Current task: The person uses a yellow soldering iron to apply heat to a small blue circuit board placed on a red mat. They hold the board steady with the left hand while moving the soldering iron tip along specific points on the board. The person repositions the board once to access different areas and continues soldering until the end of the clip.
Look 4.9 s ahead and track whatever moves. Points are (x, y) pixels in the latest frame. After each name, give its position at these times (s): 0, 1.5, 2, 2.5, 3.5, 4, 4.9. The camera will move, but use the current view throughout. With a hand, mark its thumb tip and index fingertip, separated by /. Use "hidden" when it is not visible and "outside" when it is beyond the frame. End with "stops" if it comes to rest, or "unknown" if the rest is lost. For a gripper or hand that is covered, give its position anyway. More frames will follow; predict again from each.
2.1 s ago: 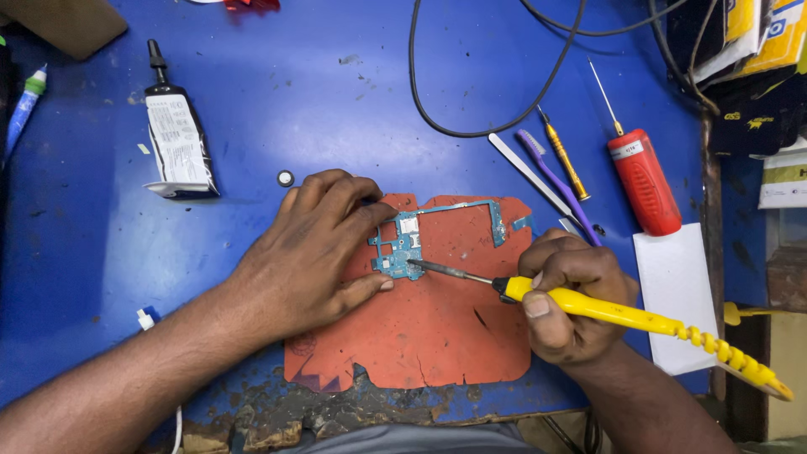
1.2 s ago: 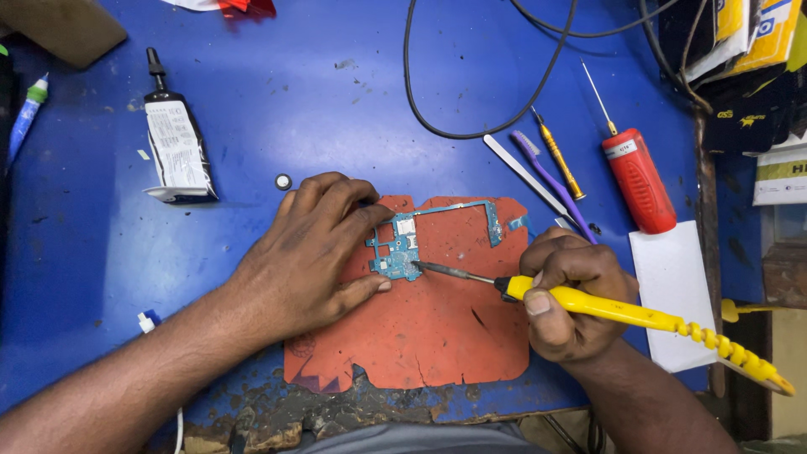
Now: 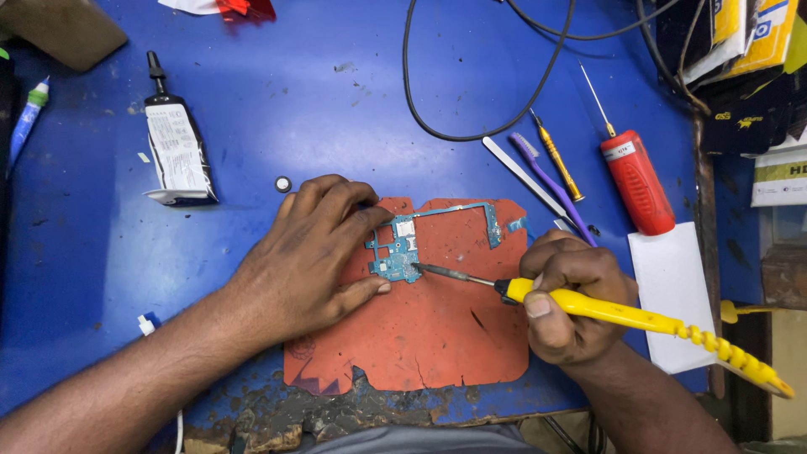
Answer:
yellow soldering iron: (593, 308) (588, 306) (580, 295) (553, 202) (573, 263) stops
left hand: (382, 291)/(381, 214) (380, 290)/(382, 213) (382, 285)/(388, 209) (380, 267)/(386, 198) (371, 279)/(378, 204) stops
right hand: (534, 287)/(550, 273) (528, 288)/(543, 271) (532, 278)/(550, 264) (509, 208)/(525, 193) (511, 252)/(525, 246) (517, 251)/(532, 245) (517, 251)/(534, 242)

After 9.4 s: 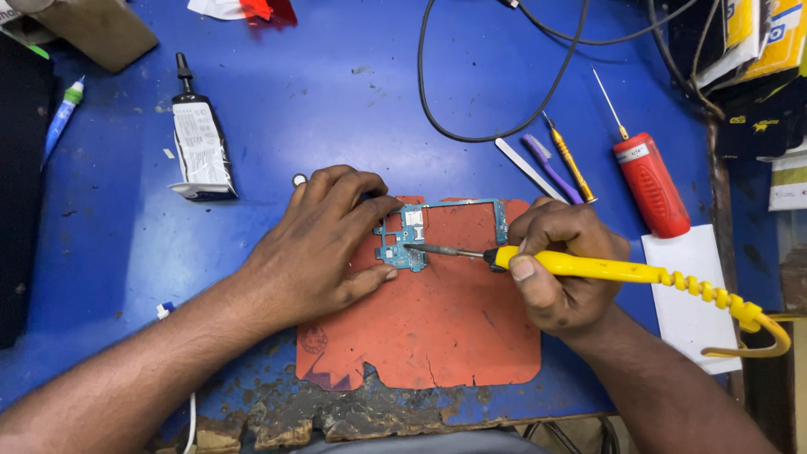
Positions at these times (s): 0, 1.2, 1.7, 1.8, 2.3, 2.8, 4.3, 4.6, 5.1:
yellow soldering iron: (575, 266) (577, 269) (574, 269) (575, 269) (577, 269) (578, 269) (588, 272) stops

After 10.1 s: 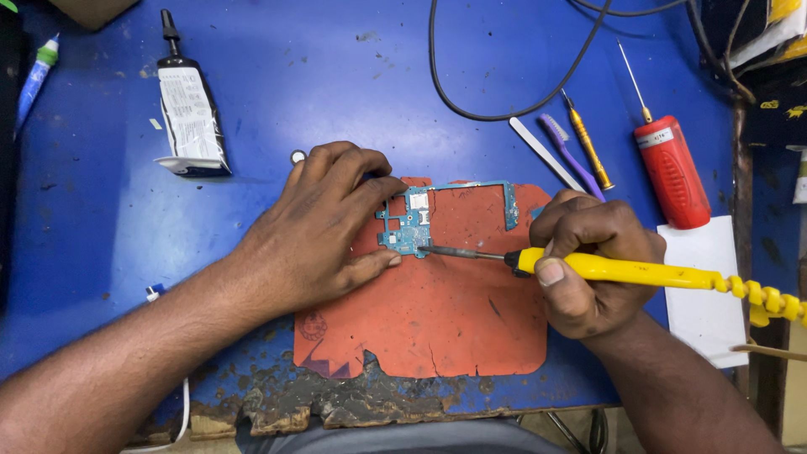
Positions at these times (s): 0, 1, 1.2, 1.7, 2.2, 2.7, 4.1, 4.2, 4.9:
yellow soldering iron: (603, 270) (602, 266) (605, 264) (602, 263) (600, 262) (606, 259) (616, 255) (615, 256) outside
right hand: (546, 253)/(565, 242) (546, 250)/(563, 239) (548, 247)/(564, 236) (547, 247)/(563, 236) (544, 247)/(562, 236) (549, 244)/(565, 233) (560, 239)/(574, 231) (560, 239)/(574, 231) outside

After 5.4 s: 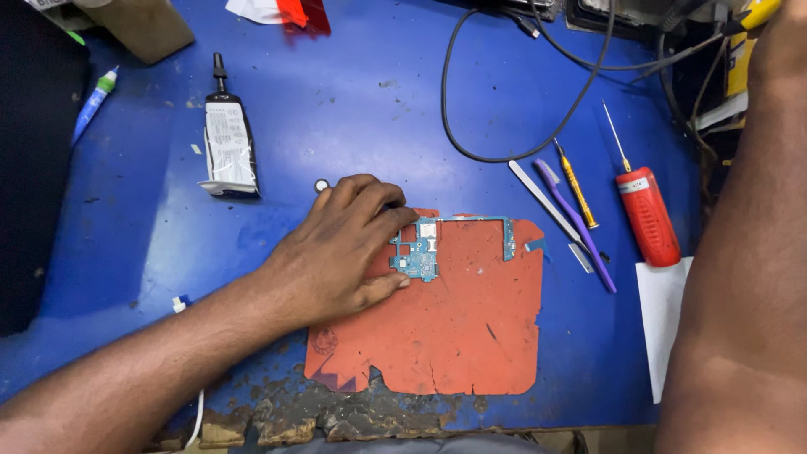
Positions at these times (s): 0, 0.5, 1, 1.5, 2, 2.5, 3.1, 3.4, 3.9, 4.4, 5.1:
yellow soldering iron: (735, 149) (688, 215) (638, 282) (603, 290) (597, 289) (595, 290) (586, 288) stops

